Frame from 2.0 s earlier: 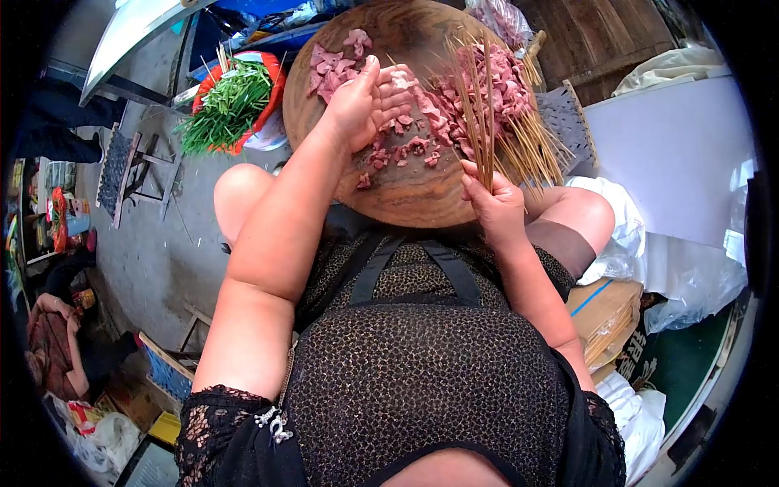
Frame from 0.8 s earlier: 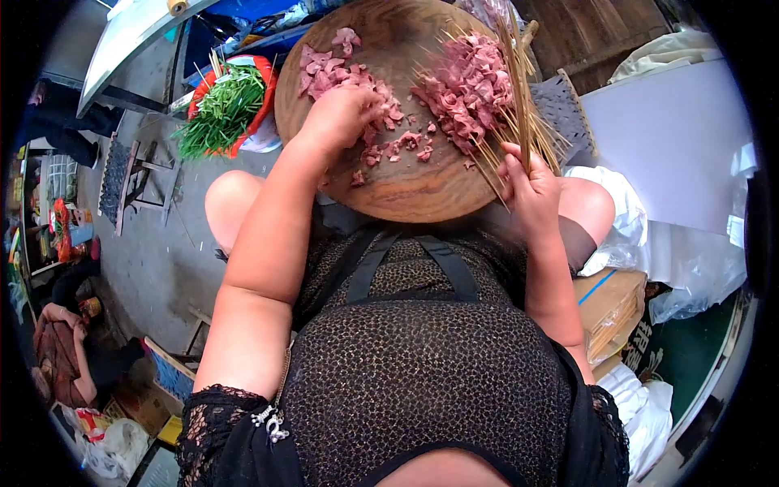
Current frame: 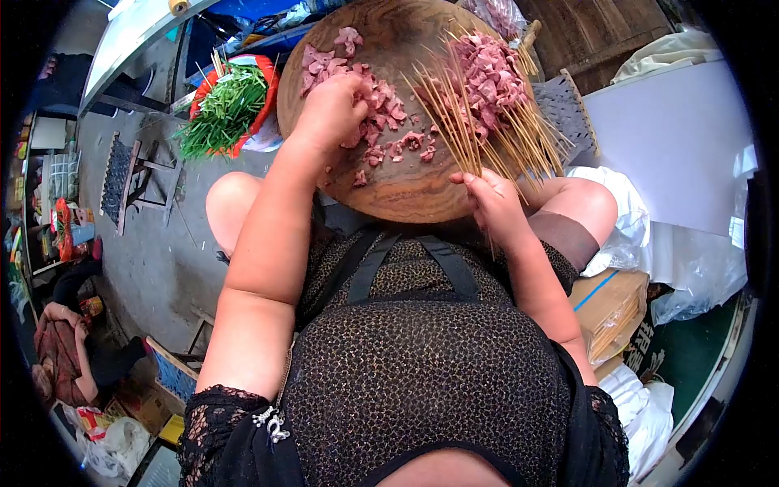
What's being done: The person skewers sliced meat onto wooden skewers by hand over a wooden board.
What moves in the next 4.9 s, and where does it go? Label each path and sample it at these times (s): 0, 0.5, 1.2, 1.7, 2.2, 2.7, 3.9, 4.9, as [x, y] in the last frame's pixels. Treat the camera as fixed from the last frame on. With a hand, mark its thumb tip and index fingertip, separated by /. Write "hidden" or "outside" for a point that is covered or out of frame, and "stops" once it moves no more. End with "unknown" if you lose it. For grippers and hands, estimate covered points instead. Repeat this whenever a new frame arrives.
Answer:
bundle of bare wooden skewers: [464, 139] [470, 137] [465, 135] [465, 135] [464, 128] [475, 109] [473, 132] [469, 127]
single wooden skewer: [436, 127] [421, 129] [416, 128] [417, 129] [417, 117] [414, 87] [418, 124] [416, 113]
white fatty meat piece: hidden [379, 77] [377, 83] [380, 86] [403, 93] [424, 101] hidden [430, 126]
left hand: [363, 99]/[366, 85] [373, 80]/[378, 71] [370, 73]/[382, 70] [374, 76]/[389, 74] [401, 88]/[418, 94] [421, 117]/[438, 109] [382, 75]/[388, 66] [423, 118]/[439, 123]
right hand: [469, 176]/[457, 183] [459, 179]/[454, 170] [456, 178]/[451, 173] [454, 177]/[449, 171] [450, 169]/[444, 165] [451, 149]/[447, 140] [455, 180]/[450, 170] [450, 164]/[443, 157]

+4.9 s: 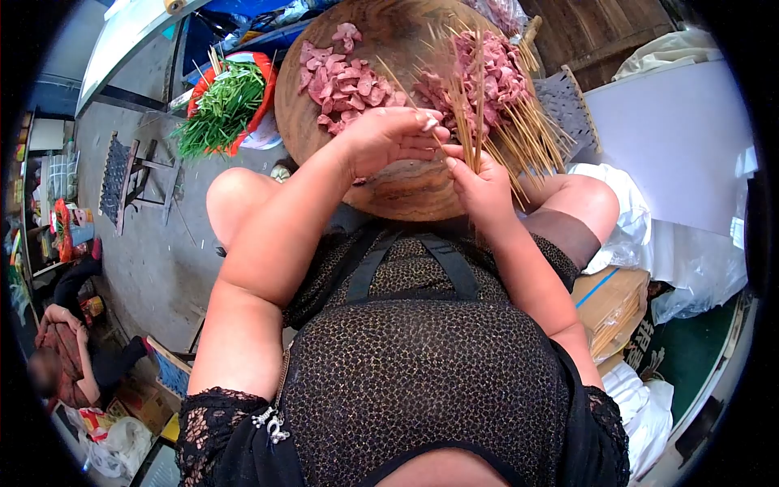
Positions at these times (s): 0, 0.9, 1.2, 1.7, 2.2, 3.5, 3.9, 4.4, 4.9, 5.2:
bundle of bare wooden skewers: [470, 124] [476, 131] [474, 131] [475, 130] [476, 128] [482, 114] [471, 127] [464, 130] stops
single wooden skewer: [416, 110] [414, 119] [412, 117] [414, 117] [415, 115] [427, 106] [408, 121] stops
white fatty meat piece: [431, 123] [430, 136] [430, 138] [430, 136] [431, 134] [437, 121] [424, 137] stops
pink meat slice: hidden [367, 60] [365, 60] [375, 60] [376, 73] [419, 94] [403, 113] stops
pink meat slice: hidden hidden hidden hidden hidden hidden [346, 74] [351, 71] [367, 80] [373, 85]
left hand: [423, 115]/[439, 120] [370, 70]/[385, 69] [370, 65]/[385, 65] [384, 71]/[386, 62] [366, 58]/[375, 51] [358, 134]/[340, 128] [354, 73]/[355, 72] [351, 64]/[356, 65] [364, 69]/[369, 74] [365, 69]/[375, 75]
right hand: [451, 161]/[444, 154] [455, 173]/[447, 163] [454, 175]/[448, 165] [455, 173]/[448, 164] [457, 174]/[450, 163] [462, 159]/[455, 149] [452, 172]/[445, 161] [448, 178]/[440, 169] [448, 175]/[442, 167] [446, 171]/[440, 164]

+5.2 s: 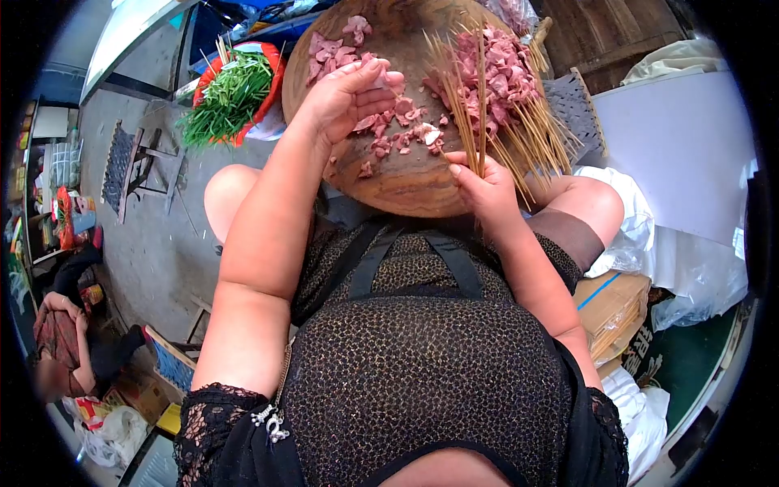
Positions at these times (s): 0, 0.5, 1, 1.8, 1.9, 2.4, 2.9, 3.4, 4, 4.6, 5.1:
bundle of bare wooden skewers: [473, 124] [472, 119] [452, 118] [480, 110] [486, 113] [479, 124] [469, 130] [466, 131] [469, 131] [481, 125] [473, 124]
single wooden skewer: [415, 117] [413, 109] [393, 101] [421, 83] [429, 90] [420, 105] [409, 122] [406, 124] [407, 123] [418, 116] [416, 109]
white fatty meat piece: [431, 136] [426, 126] [431, 123] [439, 118] [446, 125] [438, 137] [431, 149] [430, 153] [432, 150] [439, 144] [435, 139]
pink meat slice: [410, 112] [410, 107] [418, 105] [430, 102] [437, 107] [427, 120] [418, 133] [417, 136] [419, 134] [428, 128] hidden
pink meat slice: [383, 78] [398, 83] [384, 88] [415, 75] [425, 83] [413, 96] [401, 111] [398, 115] [400, 113] [412, 105] [413, 98]
pink meat slice: hidden hidden hidden hidden hidden hidden [344, 83] [350, 69] [366, 81] [393, 81] [404, 91]
left hand: [376, 62]/[385, 68] [387, 67]/[397, 72] [373, 59]/[384, 53] [365, 78]/[365, 59] [352, 105]/[358, 85] [369, 133]/[365, 124] [338, 76]/[344, 75] [344, 60]/[352, 64] [363, 73]/[367, 74] [395, 87]/[405, 102] [408, 94]/[416, 89]
right hand: [454, 168]/[448, 160] [450, 159]/[443, 152] [433, 160]/[425, 150] [456, 150]/[449, 139] [462, 155]/[455, 143] [456, 166]/[448, 155] [451, 178]/[442, 166] [449, 181]/[441, 171] [453, 178]/[445, 166] [458, 170]/[451, 159] [452, 167]/[444, 155]

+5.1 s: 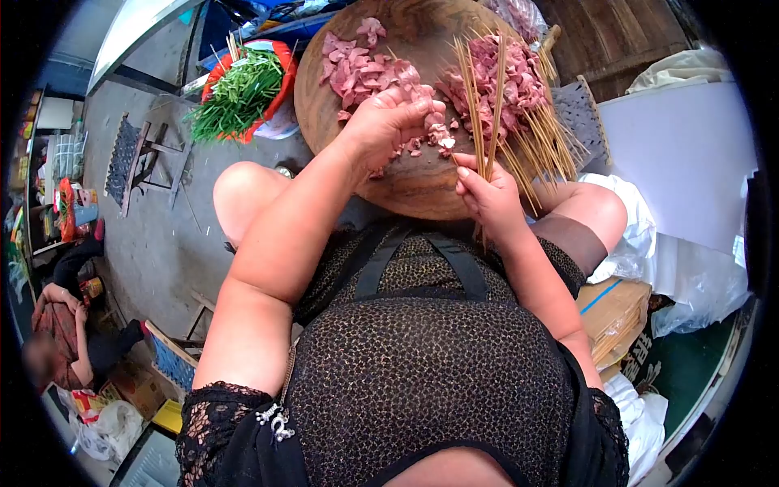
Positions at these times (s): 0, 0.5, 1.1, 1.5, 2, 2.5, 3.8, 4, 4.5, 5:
bundle of bare wooden skewers: [484, 129] [493, 126] [501, 117] [536, 114] [494, 131] [478, 136] [483, 135] [482, 135] [482, 135] [485, 129]
single wooden skewer: [430, 112] [430, 98] [442, 90] hidden hidden hidden hidden hidden hidden hidden
single wooden skewer: hidden hidden hidden hidden hidden [447, 117] [433, 126] [432, 124] [436, 127] [435, 114]
white fatty meat piece: [447, 142] [454, 133] [466, 135] hidden hidden hidden hidden hidden hidden hidden
pink meat slice: [427, 101] [428, 93] [438, 84] hidden hidden hidden hidden hidden hidden hidden
pink meat slice: [419, 94] [413, 68] [424, 59] hidden hidden hidden hidden hidden hidden hidden
pink meat slice: hidden hidden hidden hidden hidden hidden [384, 68] [388, 72] [410, 89] [455, 145]
left hand: [423, 97]/[430, 93] [451, 127]/[461, 129] [457, 131]/[464, 134] [387, 92]/[385, 88] [397, 112]/[394, 107] [397, 120]/[393, 114] [380, 64]/[396, 69] [384, 68]/[397, 71] [403, 80]/[413, 81] [450, 149]/[454, 148]
right hand: [463, 170]/[455, 158] [467, 164]/[461, 152] [476, 156]/[472, 145] [524, 153]/[518, 148] [497, 171]/[484, 175] [480, 175]/[473, 188] [471, 180]/[465, 172] [470, 180]/[464, 170] [468, 177]/[463, 170] [471, 168]/[465, 160]

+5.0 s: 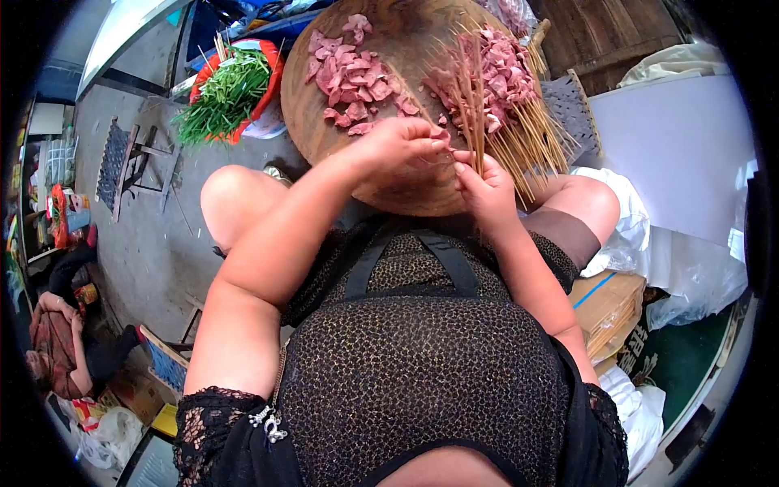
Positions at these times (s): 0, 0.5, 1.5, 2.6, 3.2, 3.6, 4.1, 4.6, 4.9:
bundle of bare wooden skewers: [473, 124] [495, 126] [471, 130] [471, 128] [480, 116] [474, 124] [463, 130] [466, 128] [465, 122]
single wooden skewer: [422, 110] [446, 107] [419, 119] [421, 116] [431, 98] [421, 106] [410, 117] [415, 118] [416, 114]
pink meat slice: [443, 140] [464, 138] [438, 145] [438, 143] [445, 126] [439, 134] [433, 145] [435, 142] [435, 139]
pink meat slice: hidden hidden [375, 63] [394, 74] [429, 95] [421, 104] [413, 121] stops
pink meat slice: hidden hidden hidden hidden hidden hidden [372, 71] [386, 81] [405, 98]
left hand: [438, 145]/[443, 143] [398, 112]/[398, 104] [371, 59]/[385, 59] [389, 74]/[407, 78] [364, 129]/[360, 120] [378, 98]/[365, 102] [365, 63]/[372, 59] [381, 73]/[387, 73] [399, 89]/[406, 88]
right hand: [460, 163]/[454, 155] [476, 165]/[471, 156] [458, 173]/[452, 165] [457, 170]/[451, 163] [463, 153]/[458, 142] [457, 162]/[451, 153] [451, 174]/[445, 166] [455, 171]/[449, 164] [452, 167]/[446, 160]

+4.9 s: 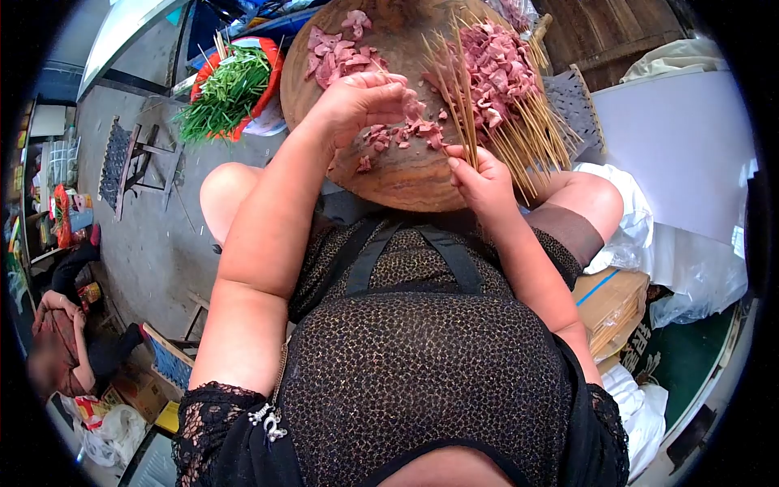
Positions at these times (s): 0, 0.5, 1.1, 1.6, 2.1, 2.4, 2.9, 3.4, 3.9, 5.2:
bundle of bare wooden skewers: [465, 117] [480, 115] [474, 120] [471, 120] [471, 120] [471, 120] [464, 117] [456, 108] [442, 91] [464, 102]
single wooden skewer: [415, 108] [428, 100] [418, 105] [416, 108] [414, 106] [415, 107] [412, 105] [401, 98] [393, 85] [410, 75]
pink meat slice: [435, 134] [443, 129] [438, 135] [436, 138] [435, 137] [434, 136] [432, 134] [421, 125] [410, 112] [428, 109]
pink meat slice: [416, 111] [428, 100] [420, 108] [419, 113] [418, 111] [416, 109] [413, 108] [401, 98] hidden [419, 90]
pink meat slice: [404, 93] [416, 81] [405, 88] [404, 93] [402, 90] [403, 90] [402, 88] [391, 83] hidden [410, 73]
pink meat slice: hidden hidden [369, 66] [377, 63] [375, 57] [381, 60] [393, 71] [381, 69] [386, 76] [402, 59]
left hand: [397, 84]/[405, 83] [377, 110]/[374, 102] [371, 73]/[374, 66] [373, 65]/[378, 57] [368, 55]/[375, 55] [374, 60]/[384, 61] [386, 72]/[400, 74] [365, 49]/[387, 46] [380, 54]/[395, 53] [345, 78]/[335, 72]
right hand: [452, 162]/[446, 155] [463, 157]/[458, 147] [460, 162]/[455, 152] [458, 165]/[453, 157] [456, 166]/[450, 156] [456, 164]/[449, 155] [449, 163]/[442, 155] [441, 151]/[435, 146] [426, 131]/[422, 124] [445, 142]/[436, 136]

